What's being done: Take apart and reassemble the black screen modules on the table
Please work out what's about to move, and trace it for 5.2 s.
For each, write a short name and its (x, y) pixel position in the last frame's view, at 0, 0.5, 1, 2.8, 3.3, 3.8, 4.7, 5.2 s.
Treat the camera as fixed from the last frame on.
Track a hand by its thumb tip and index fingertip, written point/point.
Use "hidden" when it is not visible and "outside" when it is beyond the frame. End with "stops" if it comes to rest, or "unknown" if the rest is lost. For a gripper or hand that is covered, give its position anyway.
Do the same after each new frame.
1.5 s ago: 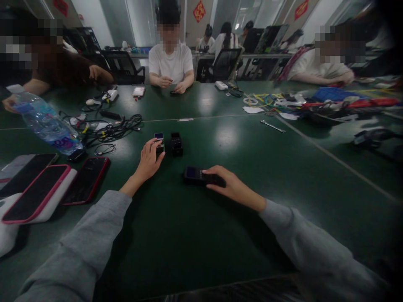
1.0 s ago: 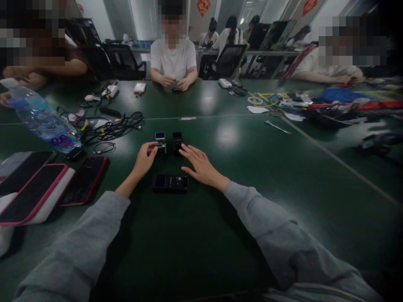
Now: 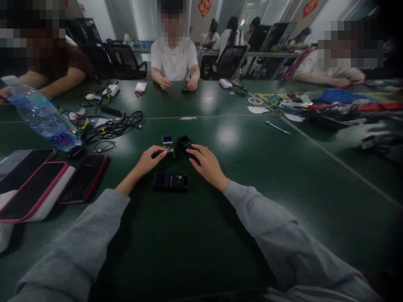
green circuit board with screen: (168, 146) (168, 147) (167, 146) (165, 147) (166, 147) (166, 147) (176, 149) (180, 149)
black module casing: (187, 147) (189, 147) (191, 148) (222, 184) (276, 191) (357, 202) stops
right hand: (192, 159)/(187, 150) (193, 159)/(186, 149) (198, 152)/(194, 146) (231, 194)/(231, 174) unknown

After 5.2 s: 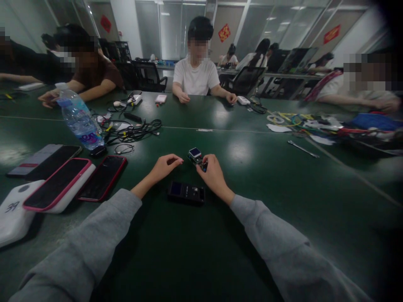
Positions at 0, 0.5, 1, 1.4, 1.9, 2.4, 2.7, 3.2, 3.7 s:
green circuit board with screen: (198, 160) (203, 162) (223, 167) (223, 166) (222, 167) (222, 166) (220, 168) (221, 168) (222, 166)
black module casing: (186, 193) (186, 193) (186, 192) (193, 174) (193, 170) (191, 162) stops
green circuit board with screen: (185, 191) (185, 191) (185, 191) (192, 172) (192, 167) (191, 160) stops
left hand: (182, 161)/(183, 162) (182, 168)/(185, 166) (179, 203)/(187, 177) (181, 177)/(179, 162) (194, 184)/(197, 170) (190, 176)/(195, 163) stops
right hand: (200, 166)/(203, 162) (204, 166)/(209, 164) (222, 173)/(225, 165) (223, 173)/(226, 165) (222, 172)/(225, 165) (226, 166)/(224, 167) (226, 166)/(224, 172) (225, 168)/(223, 161) (221, 172)/(223, 157)

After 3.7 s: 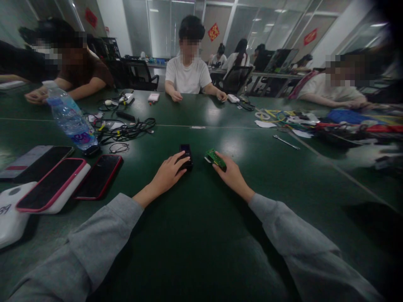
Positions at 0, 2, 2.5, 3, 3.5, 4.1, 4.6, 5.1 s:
green circuit board with screen: (215, 159) hidden hidden (321, 186) (209, 149) (211, 149) (214, 147) (217, 147)
black module casing: (375, 220) (375, 220) (337, 202) (318, 192) (207, 153) (210, 152) (213, 150) (216, 150)
left hand: (185, 170)/(190, 158) (186, 170)/(190, 158) (186, 170)/(191, 158) (185, 170)/(191, 158) (185, 160)/(190, 149) stops

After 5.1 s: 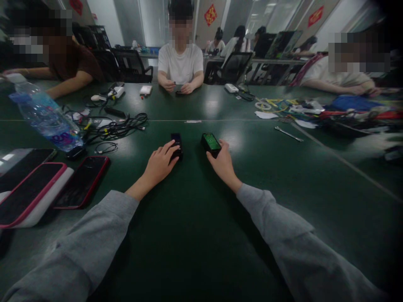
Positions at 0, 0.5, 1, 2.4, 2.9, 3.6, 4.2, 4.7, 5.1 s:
green circuit board with screen: (212, 143) (202, 145) (198, 145) (217, 143) stops
black module casing: (211, 146) (203, 147) (203, 147) (219, 140) (194, 145) (199, 143) (195, 143) stops
black module casing: (176, 146) (176, 146) (176, 146) (176, 146) (176, 146) (176, 143) (154, 144) stops
left hand: (177, 158)/(179, 147) (177, 158)/(179, 147) (177, 158)/(179, 147) (177, 158)/(179, 147) (177, 159)/(180, 147) (186, 156)/(184, 141) (163, 153)/(164, 140) (173, 158)/(175, 150) (174, 160)/(177, 149)
right hand: (209, 153)/(219, 140) (204, 157)/(205, 142) (205, 153)/(209, 140) (218, 147)/(220, 135) (194, 152)/(195, 139) (195, 154)/(195, 139) (194, 153)/(195, 139) (191, 154)/(188, 144) (192, 153)/(189, 144)

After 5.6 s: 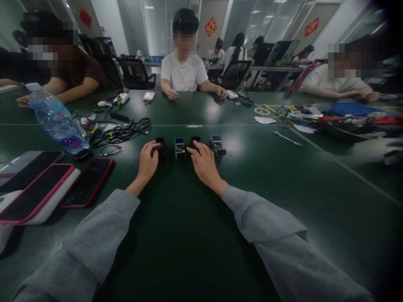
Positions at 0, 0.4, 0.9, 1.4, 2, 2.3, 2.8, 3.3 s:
green circuit board with screen: (218, 146) (218, 146) (218, 146) (218, 146) (218, 146) (215, 138) (217, 146) (218, 146)
left hand: (156, 150)/(160, 145) (158, 149)/(160, 146) (161, 149)/(162, 145) (163, 149)/(163, 144) (169, 154)/(167, 144) (173, 157)/(171, 146) (176, 165)/(180, 153) (176, 163)/(181, 152)
right hand: (194, 156)/(188, 148) (197, 154)/(191, 145) (195, 156)/(188, 148) (189, 162)/(182, 152) (186, 164)/(182, 151) (207, 153)/(204, 142) (217, 156)/(216, 146) (218, 156)/(216, 147)

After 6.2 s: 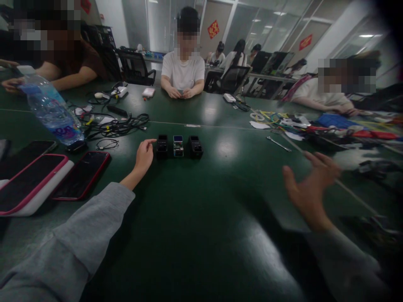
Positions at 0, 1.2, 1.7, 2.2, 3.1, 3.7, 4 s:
green circuit board with screen: (378, 231) (378, 231) (342, 213) (318, 200) (170, 171) stops
black module casing: (196, 147) (255, 182) (283, 192) (317, 204) (172, 173) stops
left hand: (150, 144)/(156, 141) (152, 145)/(156, 141) (152, 144)/(156, 141) (153, 144)/(156, 141) (160, 145)/(160, 141) (163, 146)/(165, 142) (164, 147)/(166, 142)
right hand: (283, 168)/(306, 151) (258, 190)/(261, 175) unknown

